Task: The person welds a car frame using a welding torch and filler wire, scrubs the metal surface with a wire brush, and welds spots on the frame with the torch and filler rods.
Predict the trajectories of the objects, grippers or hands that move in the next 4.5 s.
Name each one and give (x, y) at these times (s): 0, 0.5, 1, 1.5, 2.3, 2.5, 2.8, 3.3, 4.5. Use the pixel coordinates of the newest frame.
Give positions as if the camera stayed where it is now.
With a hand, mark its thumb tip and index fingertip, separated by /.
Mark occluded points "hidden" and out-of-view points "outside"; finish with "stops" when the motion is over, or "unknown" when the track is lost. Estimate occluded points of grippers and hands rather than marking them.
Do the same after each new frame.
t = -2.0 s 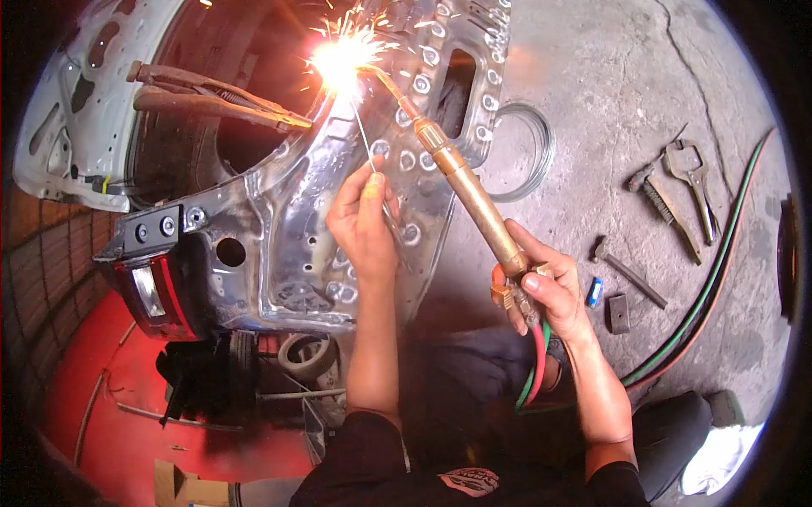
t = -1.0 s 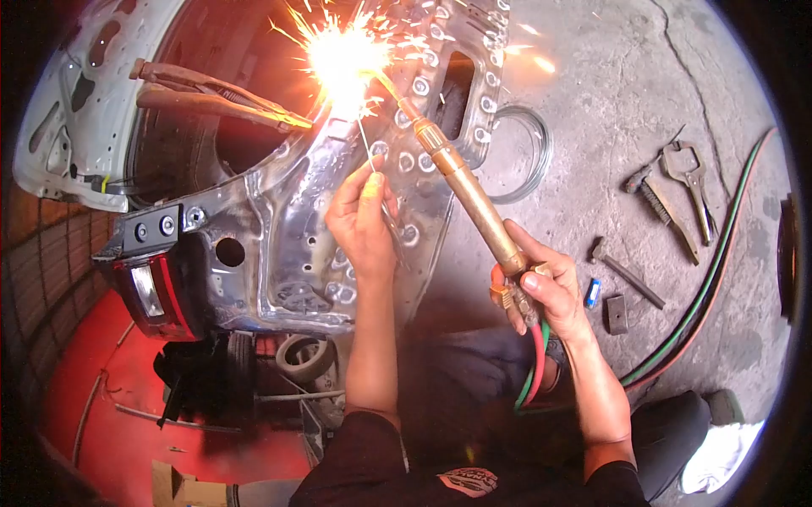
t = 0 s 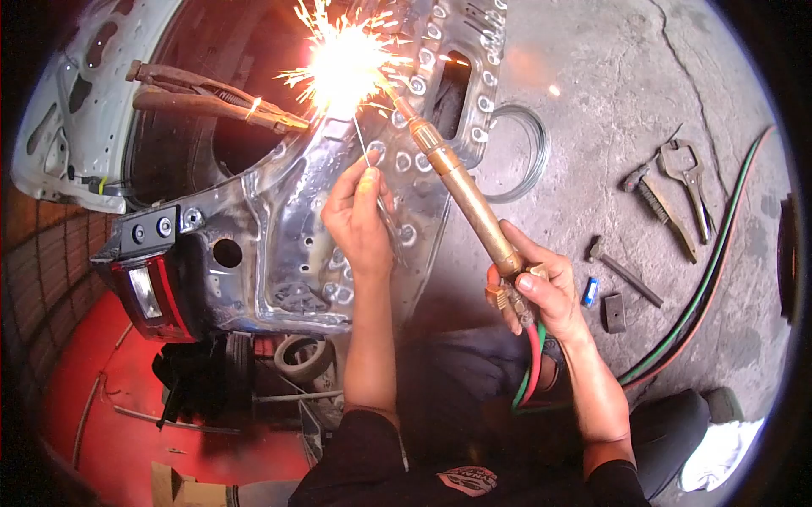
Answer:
brass welding torch with hoses: (467, 195) (467, 194) (469, 193) (470, 193) (471, 192) (474, 193) (611, 143) (622, 163) outside
thin filler wire bundle: (365, 152) (365, 151) (366, 150) (364, 151) (365, 150) (372, 150) (421, 150) (518, 204) (505, 323)
left hand: (371, 173)/(373, 155) (372, 172)/(375, 154) (372, 171)/(375, 153) (373, 172)/(374, 153) (373, 171)/(376, 153) (380, 178)/(384, 159) (426, 196)/(431, 173) (507, 237)/(517, 220) (461, 361)/(495, 360)
right hand: (520, 276)/(500, 230) (522, 276)/(501, 229) (523, 276)/(503, 229) (528, 274)/(504, 228) (529, 272)/(505, 227) (538, 273)/(510, 223) (630, 278)/(625, 182) (579, 319)/(638, 211) unknown

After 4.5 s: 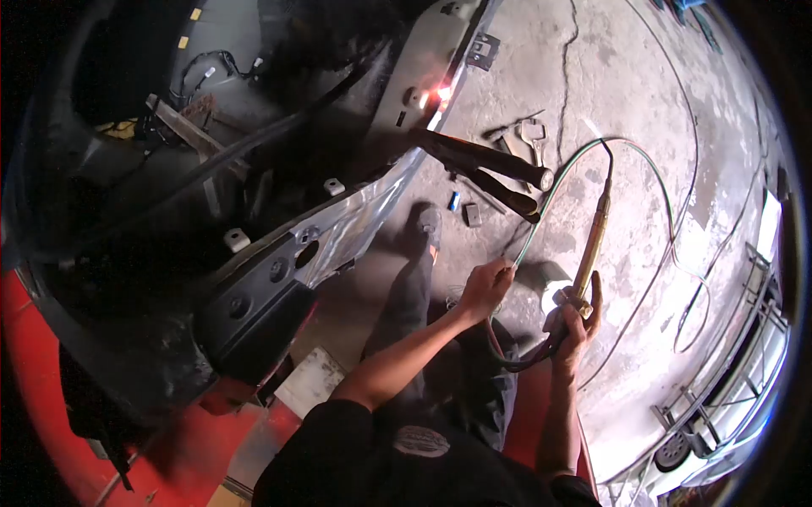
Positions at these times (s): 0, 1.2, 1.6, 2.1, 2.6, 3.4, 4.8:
brass welding torch with hoses: (593, 247) (610, 247) (616, 275) (594, 258) (553, 238) (569, 274) (586, 408)
thin filler wire bundle: (518, 257) (475, 271) (523, 296) (653, 160) (611, 81) (423, 276) (552, 486)
left hand: (509, 273)/(510, 269) (469, 290)/(472, 284) (524, 322)/(523, 307) (629, 217)/(630, 202) (613, 112)/(592, 98) (426, 300)/(425, 306) (591, 434)/(594, 393)
right hand: (571, 305)/(595, 274) (610, 295)/(606, 270) (621, 324)/(608, 296) (612, 326)/(591, 287) (571, 299)/(551, 265) (567, 335)/(564, 299) (556, 499)/(591, 431)

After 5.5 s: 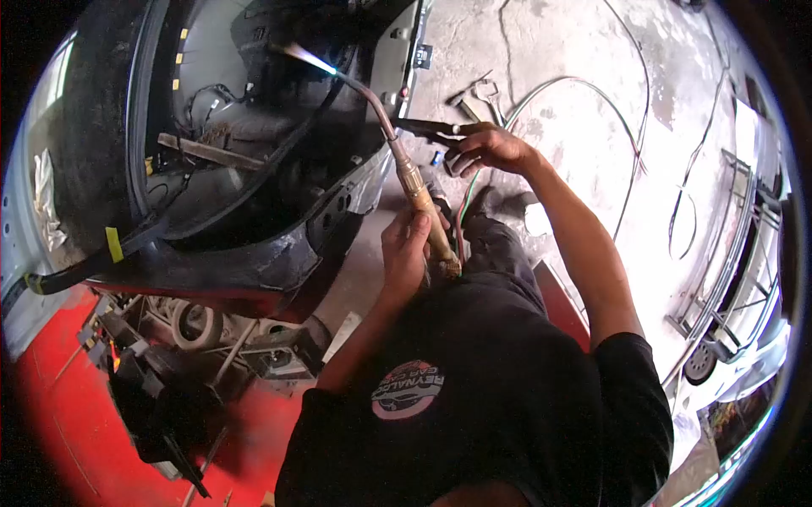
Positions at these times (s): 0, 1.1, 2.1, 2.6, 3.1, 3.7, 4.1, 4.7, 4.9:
brass welding torch with hoses: (424, 209) (456, 190) (474, 179) (466, 175) (452, 169) (450, 162) (446, 160) stops
rusty long locking pliers: (438, 132) (465, 121) (523, 67) (468, 26) (456, 19) (455, 18) (451, 16) (453, 17) (460, 14)
left hand: (423, 212)/(437, 212) (456, 191)/(466, 190) (470, 176)/(478, 176) (467, 177)/(474, 177) (455, 175)/(464, 175) (455, 171)/(464, 174) (451, 170)/(460, 170) (442, 165)/(451, 161) (444, 168)/(452, 166)
right hand: (479, 130)/(447, 139) (507, 144)/(492, 145) (536, 62)/(504, 76) (475, 41)/(475, 41) (468, 31)/(466, 26) (470, 25)/(462, 22) (466, 24)/(470, 23) (468, 29)/(472, 25) (475, 26)/(481, 19)

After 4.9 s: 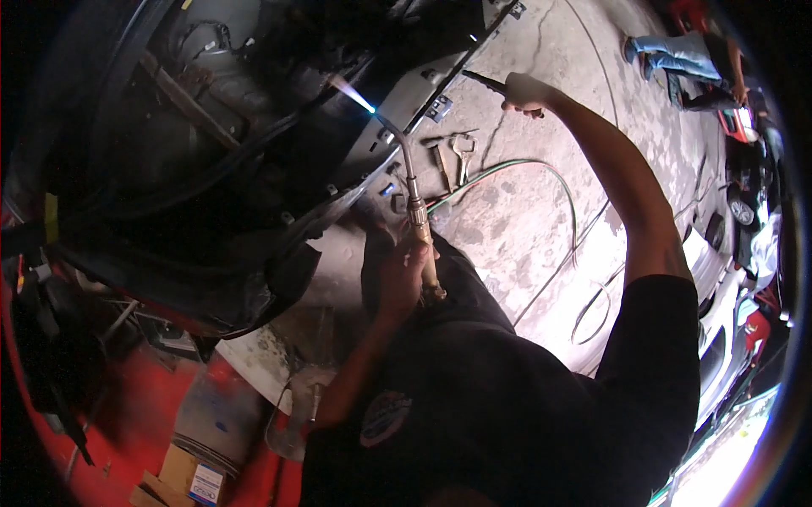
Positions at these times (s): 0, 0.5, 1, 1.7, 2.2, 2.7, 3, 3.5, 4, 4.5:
brass welding torch with hoses: (422, 234) (426, 239) (423, 237) (417, 237) (417, 234) (420, 227) (411, 218) (432, 216) (442, 225) (431, 218)
thin filler wire bundle: hidden hidden hidden hidden hidden (422, 272) (415, 252) (439, 248) (453, 266) (431, 263)
rusty long locking pliers: (499, 89) (498, 97) (487, 107) (489, 94) (491, 92) (476, 109) (461, 120) (455, 120) (484, 110) (497, 90)
left hand: (422, 246)/(428, 242) (426, 246)/(432, 246) (425, 248)/(430, 246) (418, 250)/(424, 248) (419, 246)/(423, 243) (416, 222)/(421, 224) (409, 212)/(410, 213) (433, 208)/(431, 217) (447, 228)/(443, 231) (432, 217)/(435, 214)
right hand: (506, 108)/(515, 105) (501, 114)/(500, 114) (491, 129)/(484, 118) (499, 112)/(498, 106) (498, 112)/(500, 109) (466, 126)/(466, 121) (457, 142)/(474, 124) (453, 150)/(472, 126) (487, 125)/(483, 123) (492, 104)/(496, 101)

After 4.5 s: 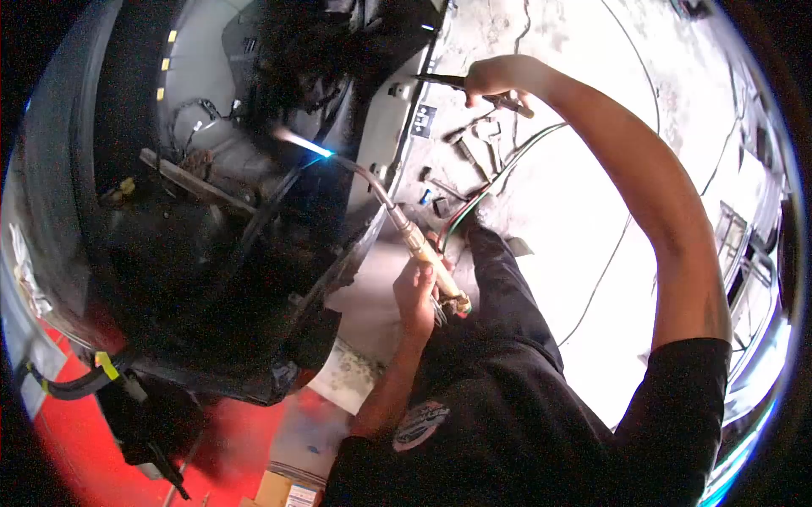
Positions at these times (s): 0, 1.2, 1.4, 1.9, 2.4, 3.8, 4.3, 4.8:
brass welding torch with hoses: (429, 260) (415, 253) (418, 253) (424, 254) (430, 268) (462, 286) (493, 332) (536, 346)
thin filler wire bundle: (438, 308) hidden hidden hidden hidden (453, 344) (422, 350) (398, 349)
rusty long locking pliers: (464, 85) (461, 93) (463, 95) (463, 94) (467, 95) (468, 116) stops
left hand: (427, 262)/(436, 252) (413, 263)/(420, 256) (416, 265)/(426, 260) (422, 262)/(433, 259) (426, 267)/(438, 258) (454, 286)/(469, 281) (445, 322)/(446, 329) (394, 364)/(388, 359)
right hand: (465, 104)/(472, 94) (481, 113)/(491, 113) (481, 115)/(491, 115) (480, 115)/(492, 114) (478, 115)/(491, 115) (475, 337)/(463, 305) (484, 385)/(494, 337) (519, 383)/(526, 352)

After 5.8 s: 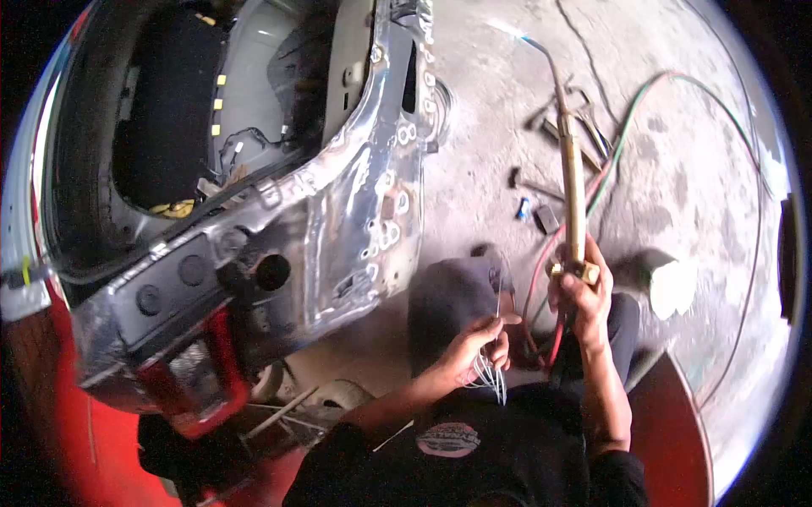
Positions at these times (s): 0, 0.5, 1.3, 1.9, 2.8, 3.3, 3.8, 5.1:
brass welding torch with hoses: (574, 196) (526, 233) (496, 254) (529, 263) (526, 219) (528, 251) (524, 244) (534, 245)
thin filler wire bundle: (496, 323) (510, 273) (485, 256) hidden hidden hidden hidden (523, 231)
wooden-handled wire brush: (558, 134) (558, 134) (566, 133) (410, 158) (373, 217) (444, 141) (432, 68) (574, 202)
left hand: (497, 322)/(517, 322) (527, 226)/(534, 225) (499, 263)/(503, 265) (525, 235)/(526, 237) (531, 248)/(528, 242) (534, 244)/(533, 259) (527, 246)/(530, 261) (536, 233)/(538, 242)
right hand: (566, 278)/(569, 234) (517, 292)/(536, 245) (567, 157)/(566, 151) (424, 215)/(408, 174) (381, 260)/(382, 195) (472, 208)/(471, 162) (491, 100)/(468, 76) (537, 291)/(537, 255)

